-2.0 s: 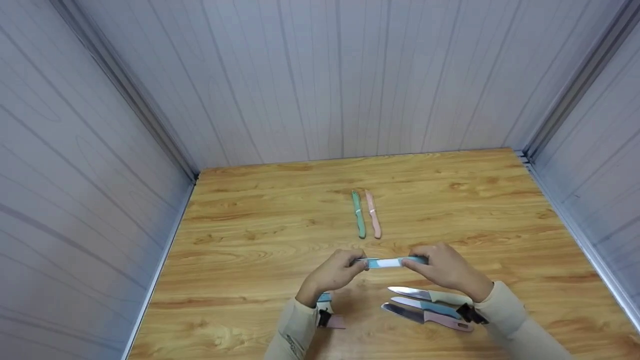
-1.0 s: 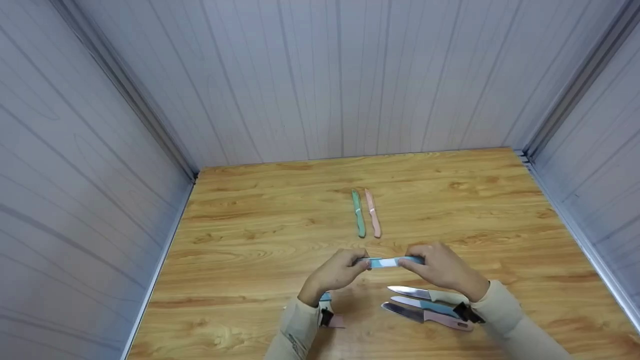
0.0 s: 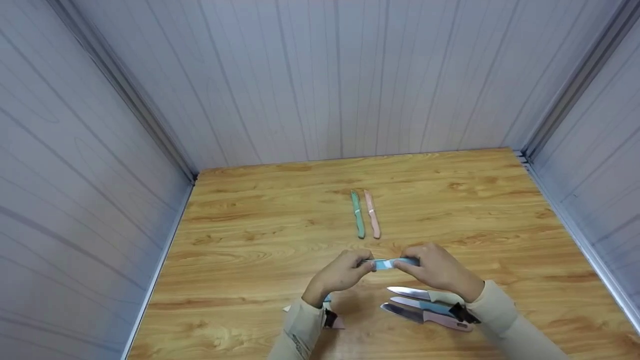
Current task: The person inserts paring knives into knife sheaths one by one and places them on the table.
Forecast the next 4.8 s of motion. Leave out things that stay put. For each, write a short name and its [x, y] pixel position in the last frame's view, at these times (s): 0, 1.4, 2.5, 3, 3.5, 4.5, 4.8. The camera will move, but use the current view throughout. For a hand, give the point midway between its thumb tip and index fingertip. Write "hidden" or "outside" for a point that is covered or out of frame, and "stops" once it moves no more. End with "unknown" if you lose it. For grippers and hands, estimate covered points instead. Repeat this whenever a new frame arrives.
blue paring knife: [392, 263] [390, 262] [400, 224] [400, 213] [394, 211] [384, 210] [384, 210]
blue knife sheath: [375, 265] [377, 264] [385, 220] [389, 206] [388, 200] [380, 198] [380, 198]
blue knife sheath: [328, 298] [328, 298] [328, 298] [328, 298] [328, 298] [314, 295] [313, 293]
left hand: [372, 265] [372, 264] [319, 274] [312, 283] [311, 291] stops
right hand: [395, 266] [394, 264] [404, 230] [402, 217] [395, 216] [383, 213] [383, 214]

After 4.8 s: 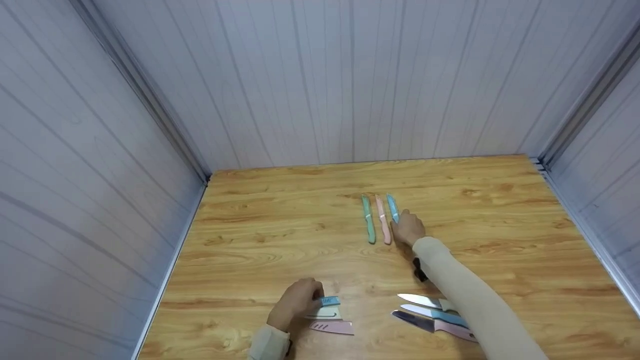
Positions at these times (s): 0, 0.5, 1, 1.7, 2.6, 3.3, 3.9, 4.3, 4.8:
blue paring knife: [434, 313] [434, 313] [434, 313] [434, 313] [434, 315] [434, 307] [429, 277] [422, 265] [416, 259]
blue knife sheath: [327, 301] [328, 295] [345, 272] [353, 269] [353, 268] [353, 268] [358, 265] [363, 262] [373, 262]
left hand: [318, 298] [321, 292] [337, 272] [345, 268] [345, 269] [345, 268] [351, 265] [355, 261] [365, 261]
right hand: [394, 219] [405, 220] [427, 259] [448, 311] [446, 319] [441, 310] [437, 280] [427, 268] [418, 260]

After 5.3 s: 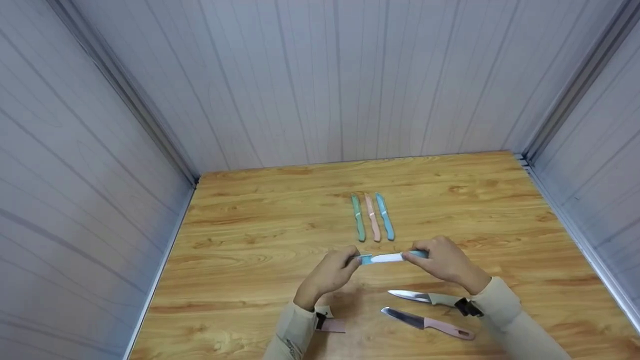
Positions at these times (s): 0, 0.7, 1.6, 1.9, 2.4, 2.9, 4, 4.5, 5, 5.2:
blue paring knife: [403, 256] [401, 260] [400, 261] [400, 262] [396, 263] [394, 263] [391, 262] [390, 261] [394, 256] [399, 246]
blue knife sheath: [363, 260] [367, 263] [369, 263] [371, 264] [373, 265] [375, 265] [378, 264] [378, 263] [377, 259] [380, 246]
left hand: [357, 260] [362, 263] [365, 264] [366, 263] [368, 265] [370, 264] [373, 264] [371, 263] [362, 262] [352, 261]
right hand: [404, 257] [401, 261] [400, 262] [399, 263] [396, 264] [394, 264] [392, 264] [392, 263] [397, 257] [407, 248]

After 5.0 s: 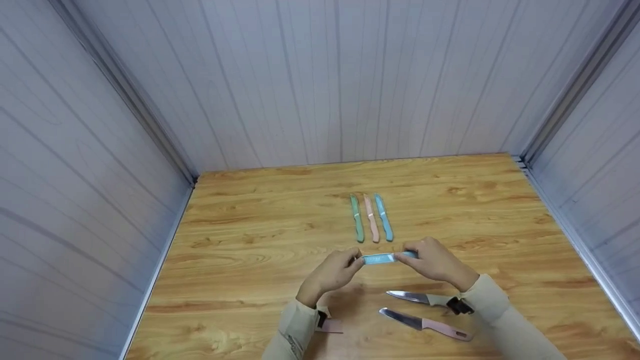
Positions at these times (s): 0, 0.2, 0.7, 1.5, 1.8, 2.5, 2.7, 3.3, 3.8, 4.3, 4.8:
blue paring knife: [393, 257] [398, 247] [414, 227] [417, 215] [413, 214] [404, 215] stops
blue knife sheath: [376, 259] [379, 247] [398, 221] [405, 206] [402, 204] [397, 202] stops
cream knife sheath: [322, 311] [322, 311] [322, 311] [322, 311] [312, 313] [312, 314] [313, 313] [313, 311] [312, 292] [313, 281] [315, 273]
left hand: [361, 262] [351, 261] [331, 268] [319, 291] [312, 305] [307, 312] [306, 311] [305, 309] [304, 291] [304, 281] [308, 274]
right hand: [396, 257] [406, 249] [416, 232] [415, 218] [412, 217] [402, 217] [400, 217] [403, 215] [415, 234] [431, 269] [437, 292]

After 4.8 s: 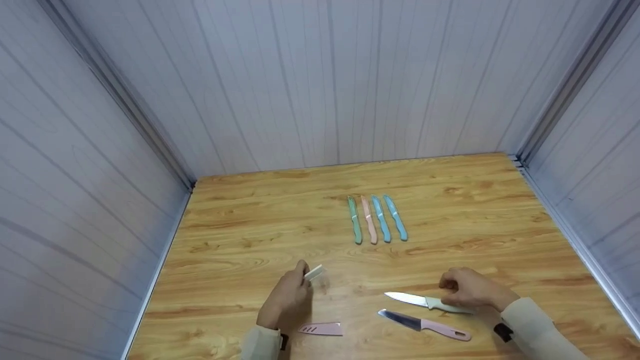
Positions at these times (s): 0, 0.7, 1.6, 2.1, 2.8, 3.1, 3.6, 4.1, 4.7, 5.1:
cream-handled paring knife: [428, 302] [429, 302] [428, 280] [417, 262] [409, 258] [409, 258] [409, 260] [409, 265] stops
cream knife sheath: [311, 275] [319, 262] [335, 257] [346, 262] [353, 264] [353, 264] [350, 263] [354, 270] [358, 272] [360, 272]
left hand: [307, 276] [316, 262] [334, 258] [343, 264] [349, 268] [349, 267] [348, 266] [351, 271] [354, 273] [357, 274]
right hand: [436, 293] [438, 305] [434, 280] [419, 263] [412, 259] [412, 260] [412, 261] [409, 266] [407, 268] [404, 268]

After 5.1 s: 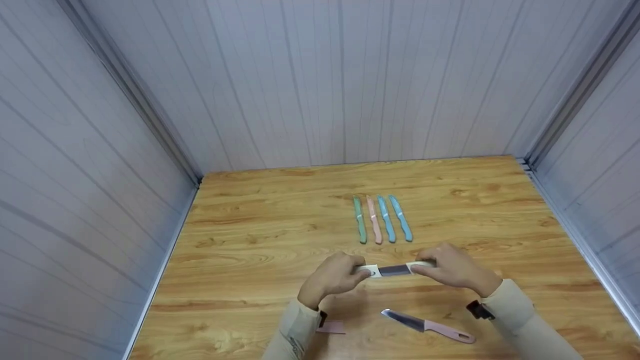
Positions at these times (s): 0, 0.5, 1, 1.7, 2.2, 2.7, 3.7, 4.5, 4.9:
cream-handled paring knife: [409, 268] [408, 268] [406, 268] [401, 267] stops
cream knife sheath: [365, 271] [367, 271] [369, 271] [372, 270] [375, 270] stops
left hand: [362, 273] [364, 273] [366, 273] [369, 272] [371, 271] stops

